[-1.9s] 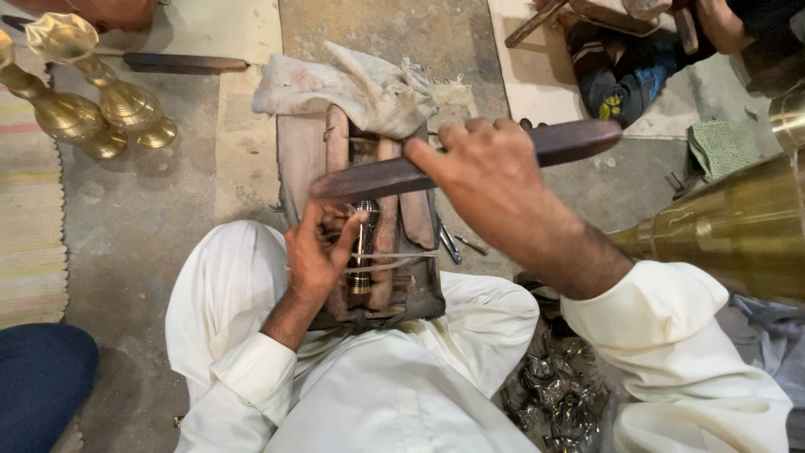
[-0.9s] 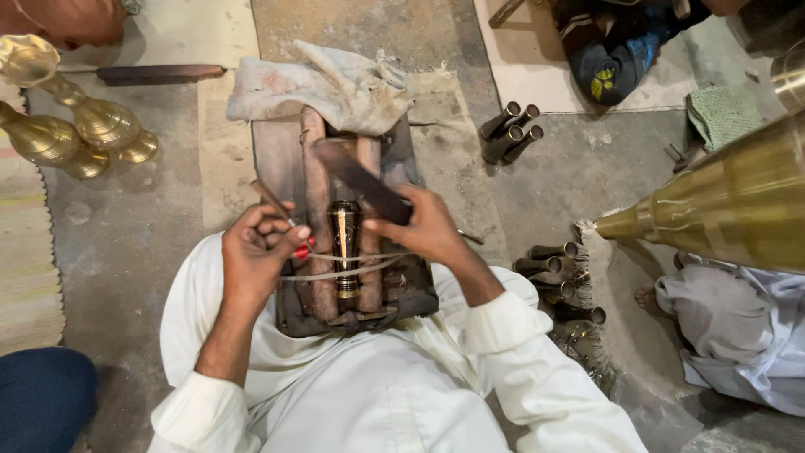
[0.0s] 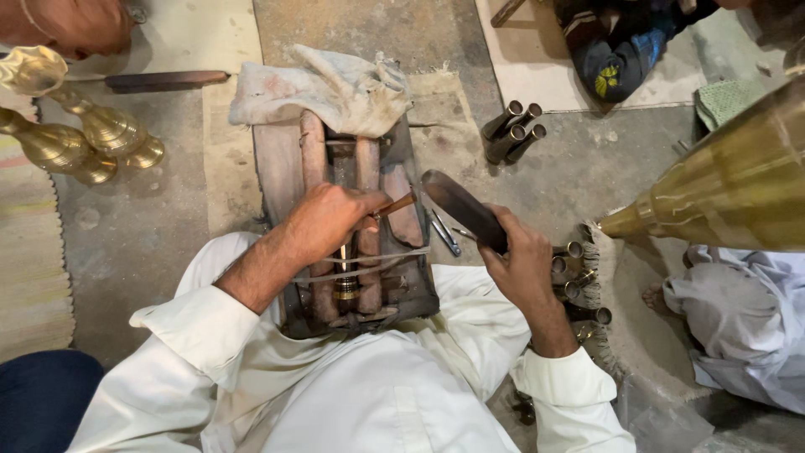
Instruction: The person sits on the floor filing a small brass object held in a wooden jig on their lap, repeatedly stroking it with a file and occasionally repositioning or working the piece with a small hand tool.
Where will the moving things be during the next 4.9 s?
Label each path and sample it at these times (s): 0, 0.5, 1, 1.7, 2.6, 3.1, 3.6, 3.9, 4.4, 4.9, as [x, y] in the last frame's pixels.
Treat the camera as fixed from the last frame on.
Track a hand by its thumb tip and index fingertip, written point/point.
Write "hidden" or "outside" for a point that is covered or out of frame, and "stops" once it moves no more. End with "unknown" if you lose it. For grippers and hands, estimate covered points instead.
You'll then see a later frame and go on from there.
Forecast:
long dark wooden striking stick: [484, 228] [475, 247] [468, 259] [453, 272] [480, 190] [433, 175] [465, 198] [488, 205] [487, 227] [482, 194]
small brown-handled chisel: [389, 209] [393, 217] [337, 194] [371, 200] [353, 201] [320, 217] [354, 200] [365, 204] [378, 217] [358, 205]
left hand: [379, 225]/[381, 206] [373, 231]/[389, 211] [345, 219]/[342, 195] [369, 220]/[363, 197] [354, 215]/[347, 199] [347, 220]/[326, 216] [358, 222]/[353, 199] [361, 221]/[360, 196] [354, 231]/[372, 214] [351, 219]/[353, 197]
right hand: [482, 244]/[485, 207] [471, 256]/[482, 227] [446, 274]/[455, 253] [438, 288]/[438, 266] [472, 200]/[453, 158] [431, 174]/[398, 149] [467, 216]/[452, 176] [487, 220]/[477, 177] [491, 241]/[484, 200] [485, 208]/[465, 166]

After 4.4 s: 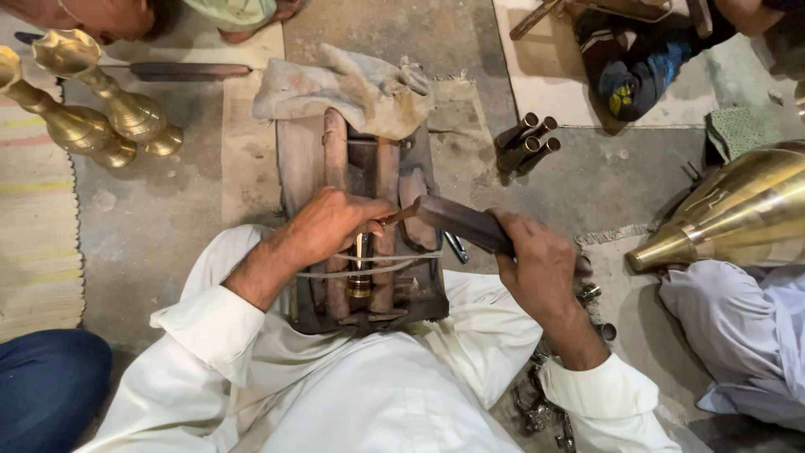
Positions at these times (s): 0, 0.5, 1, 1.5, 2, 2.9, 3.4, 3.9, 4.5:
long dark wooden striking stick: [501, 235] [499, 202] [486, 164] [435, 139] [418, 151] [438, 193] [502, 217] [503, 232] [490, 251]
small brown-handled chisel: [392, 219] [374, 205] [363, 197] [329, 207] [317, 215] [379, 195] [400, 207] [407, 209] [335, 205]
left hand: [368, 231]/[387, 215] [366, 219]/[370, 197] [364, 216]/[359, 195] [352, 215]/[333, 215] [345, 216]/[327, 216] [378, 220]/[375, 190] [386, 224]/[393, 204] [393, 225]/[406, 205] [357, 210]/[353, 183]
right hand: [503, 250]/[500, 208] [500, 217]/[484, 174] [480, 168]/[445, 134] [401, 149]/[380, 125] [396, 172]/[375, 141] [425, 212]/[418, 191] [502, 235]/[505, 195] [497, 246]/[505, 218] [480, 267]/[485, 241]

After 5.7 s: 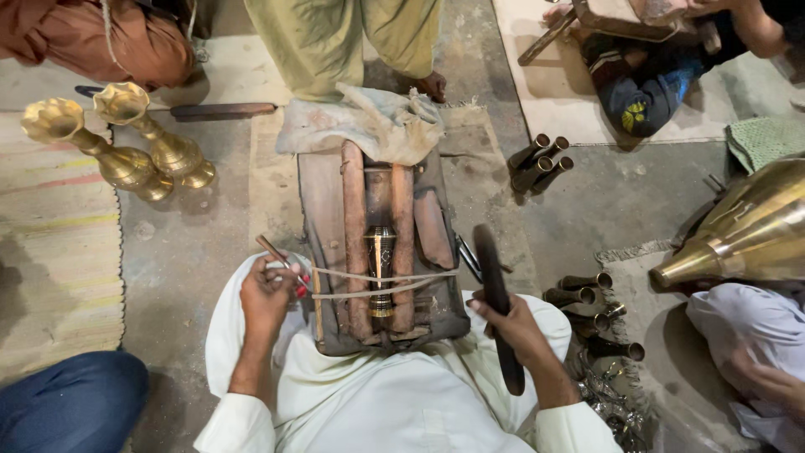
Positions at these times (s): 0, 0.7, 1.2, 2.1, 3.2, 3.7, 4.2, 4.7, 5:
long dark wooden striking stick: [498, 306] [508, 243] [495, 199] [506, 189] [506, 210] [458, 165] [369, 153] [439, 161] [501, 177]
small brown-handled chisel: [282, 258] [396, 222] [370, 223] [380, 229] [366, 224] [356, 226] [343, 236] [355, 232] [376, 234]
left hand: [303, 260]/[291, 245] [392, 242]/[394, 217] [381, 239]/[371, 221] [382, 242]/[380, 222] [375, 241]/[375, 221] [372, 236]/[362, 221] [366, 239]/[350, 226] [370, 243]/[366, 229] [373, 250]/[378, 231]
right hand: [471, 306]/[475, 300] [487, 251]/[499, 226] [488, 203]/[454, 172] [501, 197]/[475, 173] [503, 228]/[490, 192] [431, 172]/[410, 158] [385, 168]/[347, 125] [445, 175]/[421, 138] [488, 186]/[457, 166]

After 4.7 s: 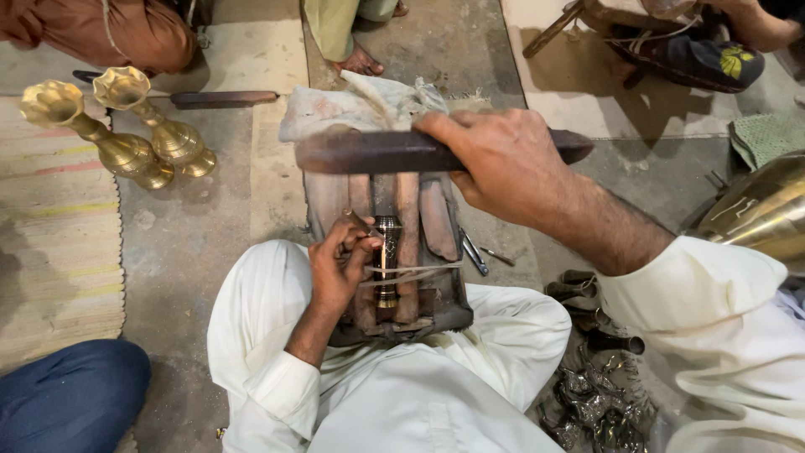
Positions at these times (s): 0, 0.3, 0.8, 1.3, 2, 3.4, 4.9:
long dark wooden striking stick: [445, 151] [507, 169] [514, 195] [384, 219] [481, 187] [462, 191] [520, 224]
small brown-handled chisel: [358, 223] [379, 225] [390, 232] [325, 230] [379, 221] [361, 238] [416, 229]
left hand: [373, 234]/[369, 220] [376, 241]/[381, 222] [375, 244]/[383, 228] [350, 240]/[336, 217] [383, 240]/[376, 225] [381, 247]/[364, 243] [404, 249]/[408, 230]
right hand: [451, 165]/[428, 127] [494, 177]/[463, 157] [506, 202]/[479, 176] [371, 240]/[385, 219] [471, 207]/[472, 167] [465, 191]/[453, 167] [517, 236]/[511, 207]

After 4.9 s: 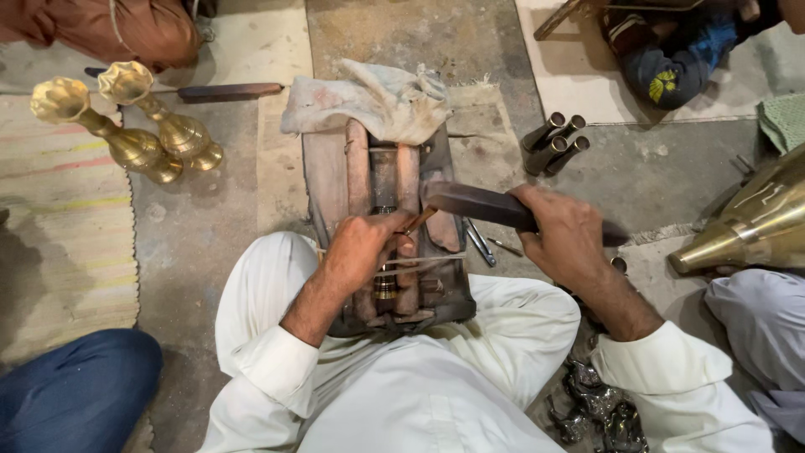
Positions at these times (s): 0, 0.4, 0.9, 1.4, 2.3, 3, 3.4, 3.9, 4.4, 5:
long dark wooden striking stick: [525, 214] [521, 240] [514, 248] [493, 222] [497, 186] [487, 199] [486, 237] [490, 348] [484, 341] [480, 338]
small brown-handled chisel: [418, 220] [428, 228] [380, 210] [369, 224] [367, 235] [348, 242] [374, 261] [368, 259] [363, 253] [359, 253]
left hand: [406, 240]/[410, 220] [413, 242]/[421, 225] [389, 232]/[380, 208] [386, 238]/[371, 223] [386, 242]/[368, 244] [371, 245]/[354, 240] [397, 265]/[382, 262] [390, 266]/[377, 259] [384, 263]/[371, 252] [381, 264]/[368, 251]
right hand: [521, 226]/[515, 196] [518, 250]/[518, 224] [493, 264]/[497, 245] [486, 233]/[484, 200] [471, 192]/[438, 167] [491, 214]/[468, 183] [463, 252]/[467, 226] [456, 310]/[457, 304] [453, 315]/[453, 306] [449, 312]/[453, 306]

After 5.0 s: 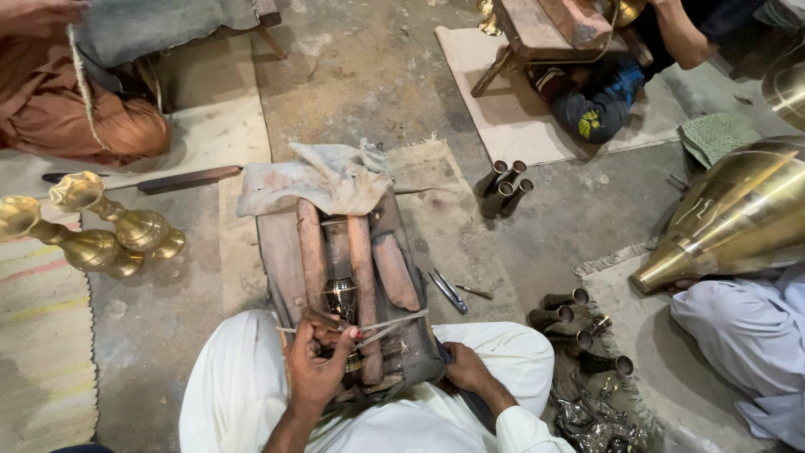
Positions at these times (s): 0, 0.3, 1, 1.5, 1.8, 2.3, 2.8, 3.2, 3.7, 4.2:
long dark wooden striking stick: [465, 389] [465, 387] [465, 386] [461, 382] [457, 357] [457, 359] [459, 358] [462, 354] [478, 269] [464, 251]
small brown-handled chisel: [327, 322] [326, 319] [327, 315] [302, 309] [290, 307] [314, 286] [308, 266] [349, 262] [378, 262] [363, 267]
left hand: [351, 330]/[336, 318] [350, 329]/[336, 318] [352, 323]/[337, 311] [322, 321]/[313, 303] [307, 316]/[300, 300] [333, 307]/[323, 285] [330, 286]/[320, 266] [358, 283]/[347, 257] [368, 283]/[367, 261] [365, 280]/[354, 266]
right hand: [430, 366]/[434, 359] [428, 365]/[434, 353] [432, 363]/[433, 350] [428, 363]/[431, 352] [439, 347]/[432, 335] [434, 345]/[432, 342] [437, 341]/[433, 341] [440, 338]/[437, 339] [467, 278]/[473, 248] [466, 263]/[448, 233]

